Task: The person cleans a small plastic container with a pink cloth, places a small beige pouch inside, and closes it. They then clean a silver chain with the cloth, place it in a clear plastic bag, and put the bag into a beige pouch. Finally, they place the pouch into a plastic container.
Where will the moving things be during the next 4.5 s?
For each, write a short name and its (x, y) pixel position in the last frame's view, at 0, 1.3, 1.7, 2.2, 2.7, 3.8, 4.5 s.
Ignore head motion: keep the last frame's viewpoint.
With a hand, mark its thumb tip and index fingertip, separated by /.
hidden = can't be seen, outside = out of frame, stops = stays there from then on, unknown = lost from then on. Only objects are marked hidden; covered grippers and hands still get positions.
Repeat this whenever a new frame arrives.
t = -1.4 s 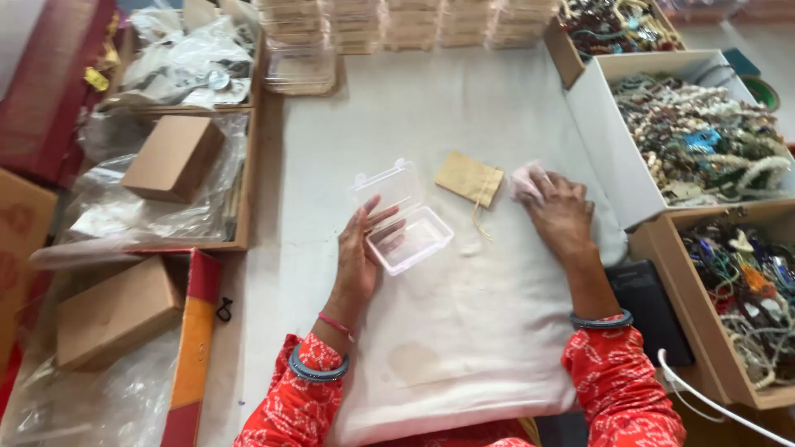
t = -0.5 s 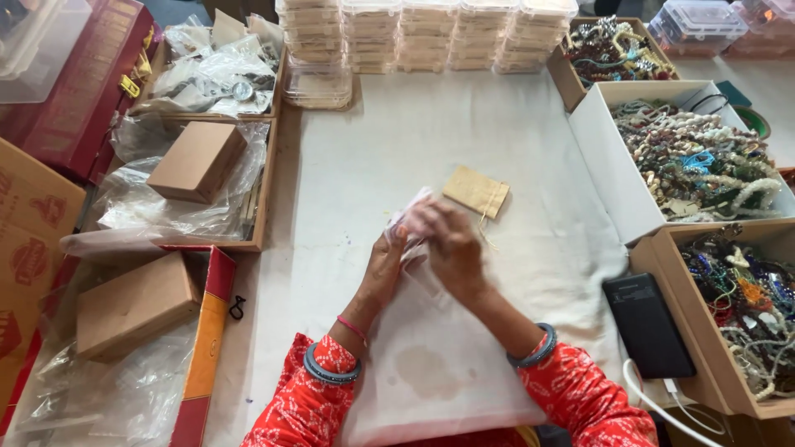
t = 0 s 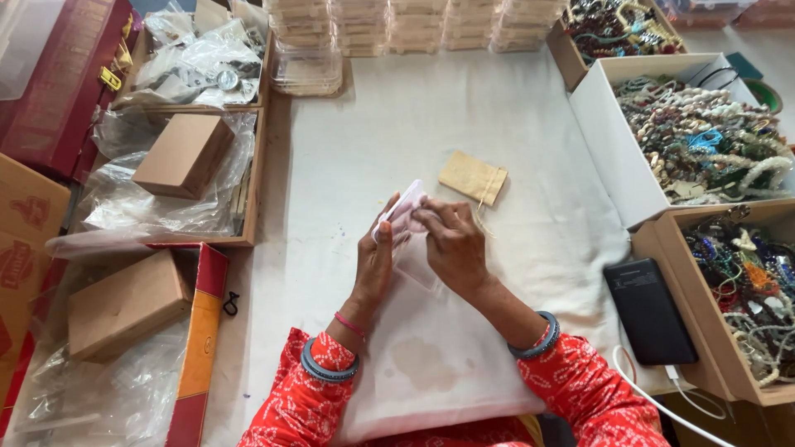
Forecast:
clear plastic hinged container: (409, 233) (406, 222) (392, 228) (391, 215) (402, 213) (381, 215) (392, 217)
pink cloth: (410, 217) (418, 213) (423, 235) (402, 224) (410, 216) (396, 230) (405, 219)
left hand: (383, 223)/(398, 198) (393, 225)/(396, 198) (376, 220)/(377, 198) (384, 229)/(380, 200) (391, 224)/(396, 204) (364, 220)/(383, 204) (383, 227)/(396, 217)
right hand: (435, 224)/(416, 212) (434, 224)/(416, 205) (431, 234)/(425, 214) (405, 236)/(398, 217) (407, 243)/(409, 234) (398, 275)/(382, 266) (411, 240)/(401, 228)

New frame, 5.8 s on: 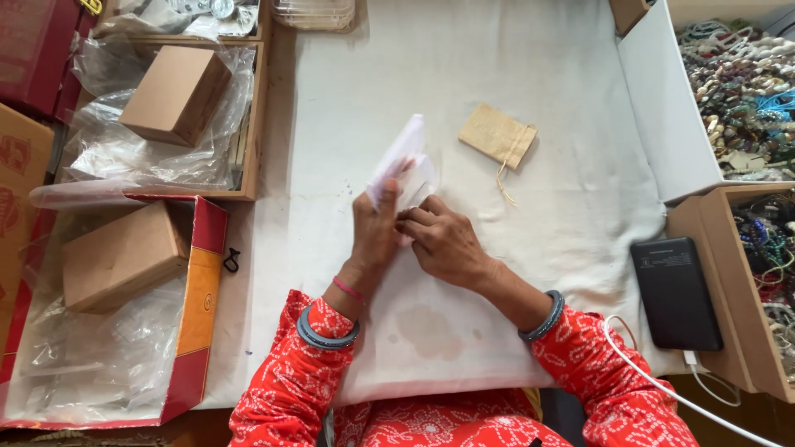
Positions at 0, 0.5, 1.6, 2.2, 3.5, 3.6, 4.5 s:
clear plastic hinged container: (402, 174) (398, 197) (385, 179) (407, 175) (428, 195) (439, 202) (437, 205)
pink cloth: (415, 195) (451, 206) (440, 203) (408, 220) (503, 164) (513, 160) (490, 179)
left hand: (391, 180)/(406, 163) (368, 172)/(397, 161) (343, 173)/(372, 154) (385, 183)/(396, 163) (396, 208)/(407, 171) (412, 210)/(424, 179) (404, 200)/(409, 161)
right hand: (415, 232)/(399, 227) (464, 189)/(440, 169) (444, 199)/(439, 181) (415, 222)/(393, 208) (514, 150)/(519, 133) (526, 148)/(532, 129) (477, 169)/(476, 152)

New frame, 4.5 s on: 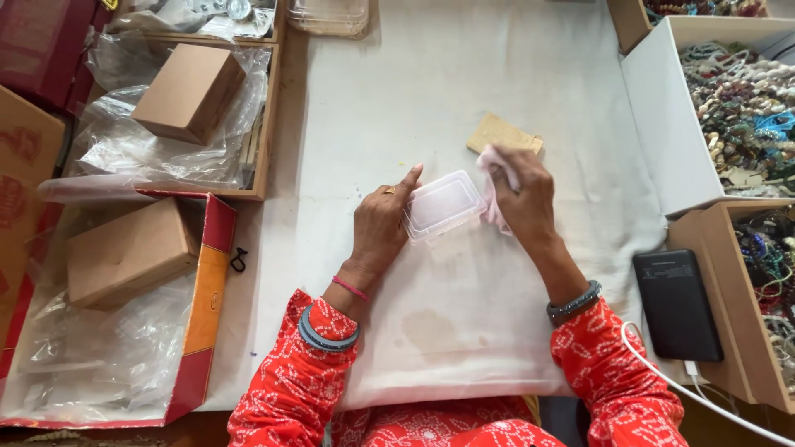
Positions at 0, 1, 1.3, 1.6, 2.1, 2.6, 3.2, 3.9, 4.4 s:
clear plastic hinged container: (443, 207) (428, 199) (405, 185) (434, 207) (438, 202) (410, 188) (422, 193) (399, 174) (414, 169)
pink cloth: (497, 184) (423, 213) (453, 189) (449, 195) (433, 202) (468, 217) (472, 196) (419, 218) (446, 211)
left hand: (411, 201)/(417, 162) (407, 192)/(376, 145) (392, 184)/(371, 148) (418, 199)/(425, 162) (414, 197)/(429, 166) (395, 188)/(393, 165) (404, 196)/(415, 178) (380, 188)/(383, 159) (391, 177)/(412, 165)
right hand: (484, 173)/(484, 156) (433, 220)/(417, 207) (461, 197)/(445, 182) (460, 202)/(448, 189) (450, 203)/(430, 196) (468, 191)/(457, 166) (478, 183)/(477, 157) (428, 232)/(413, 221) (421, 240)/(401, 235)

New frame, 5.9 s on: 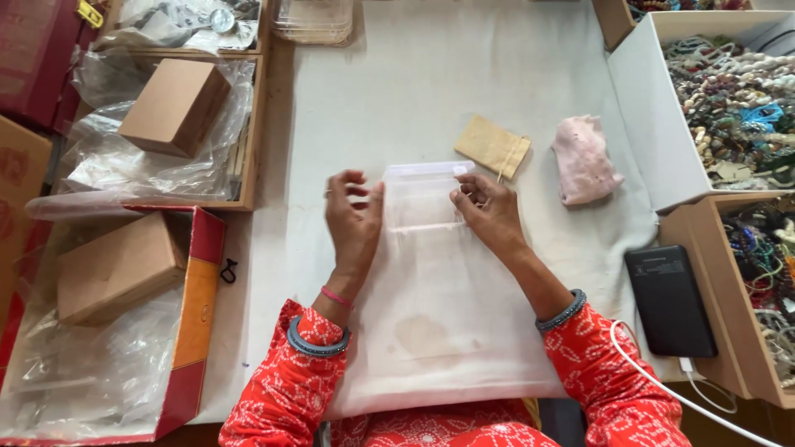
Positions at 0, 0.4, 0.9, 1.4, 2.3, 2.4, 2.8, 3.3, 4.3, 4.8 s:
clear plastic hinged container: (422, 199) (419, 191) (427, 193) (427, 193) (435, 193) (437, 194) (436, 194) (445, 204) (450, 211) (453, 205)
beige drawstring pouch: (492, 147) (492, 147) (490, 148) (487, 152) (432, 204) (433, 206) (433, 209) (438, 218) (448, 210) (447, 219)
left hand: (381, 184)/(363, 176) (402, 211)/(391, 169) (420, 220)/(398, 174) (423, 216)/(390, 161) (430, 232)/(421, 192) (430, 233)/(426, 203) (426, 230)/(423, 222) (425, 229)/(427, 195) (423, 235)/(415, 172) (442, 237)/(428, 182)
right hand: (451, 195)/(453, 182) (458, 179)/(463, 174) (505, 167)/(520, 156) (516, 159)/(533, 133) (462, 199)/(464, 174) (466, 201)/(464, 178) (462, 202)/(455, 178) (471, 200)/(462, 200) (480, 187)/(474, 181) (467, 196)/(466, 190)

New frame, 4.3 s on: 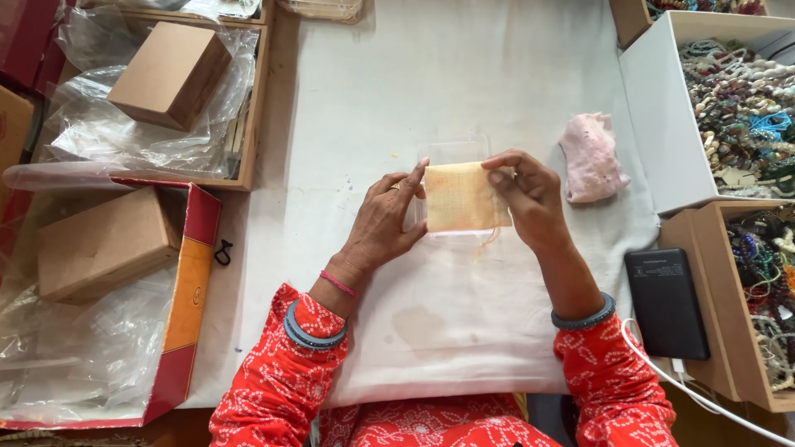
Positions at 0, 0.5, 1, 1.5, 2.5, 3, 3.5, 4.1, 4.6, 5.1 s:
beige drawstring pouch: (462, 197) (457, 207) (452, 206) (456, 208) (443, 205) (446, 209) (453, 208) (455, 207) (457, 212) (452, 200)
left hand: (426, 222)/(423, 156) (447, 225)/(435, 168) (438, 212)/(434, 172) (440, 218)/(434, 196) (426, 220)/(432, 204) (417, 205)/(433, 188) (440, 218)/(440, 217) (442, 218)/(443, 215) (448, 219)/(451, 197) (455, 226)/(456, 207)
right hand: (489, 175)/(483, 168) (473, 183)/(474, 178) (467, 188)/(470, 185) (470, 201)/(474, 192) (438, 220)/(449, 210) (468, 218)/(462, 204) (487, 213)/(474, 206) (476, 237)/(481, 237) (483, 201)/(471, 194) (463, 227)/(468, 211)

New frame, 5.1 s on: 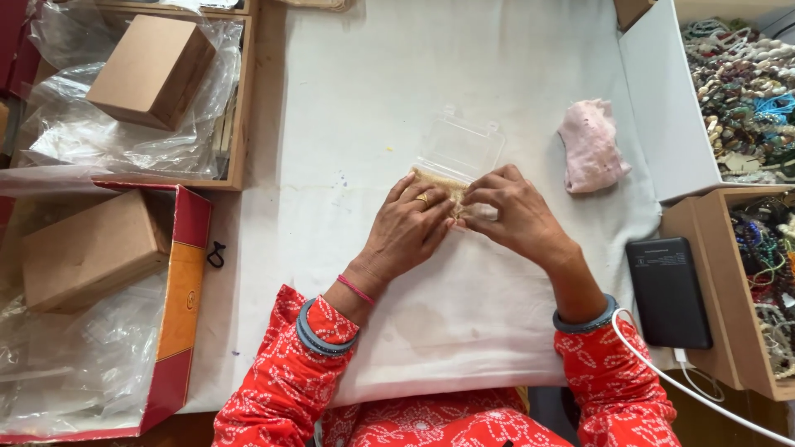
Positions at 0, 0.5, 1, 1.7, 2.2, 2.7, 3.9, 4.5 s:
clear plastic hinged container: (452, 178) (450, 186) (452, 190) (454, 186) (450, 183) (446, 180) (431, 166) (435, 168)
beige drawstring pouch: (447, 195) (444, 199) (453, 191) (455, 188) (452, 185) (447, 182) (433, 167) (437, 169)
left hand: (450, 221)/(451, 201) (412, 191)/(408, 176) (435, 219)/(404, 146) (435, 214)/(428, 170) (436, 212)/(426, 171) (426, 205)/(418, 165) (391, 166)/(384, 146) (406, 177)/(392, 150)
right hand: (459, 222)/(464, 205) (493, 168)/(506, 150) (500, 177)/(478, 170) (496, 174)/(475, 169) (477, 169)/(484, 156) (474, 172)/(480, 155) (476, 178)/(477, 152) (484, 172)/(480, 158)

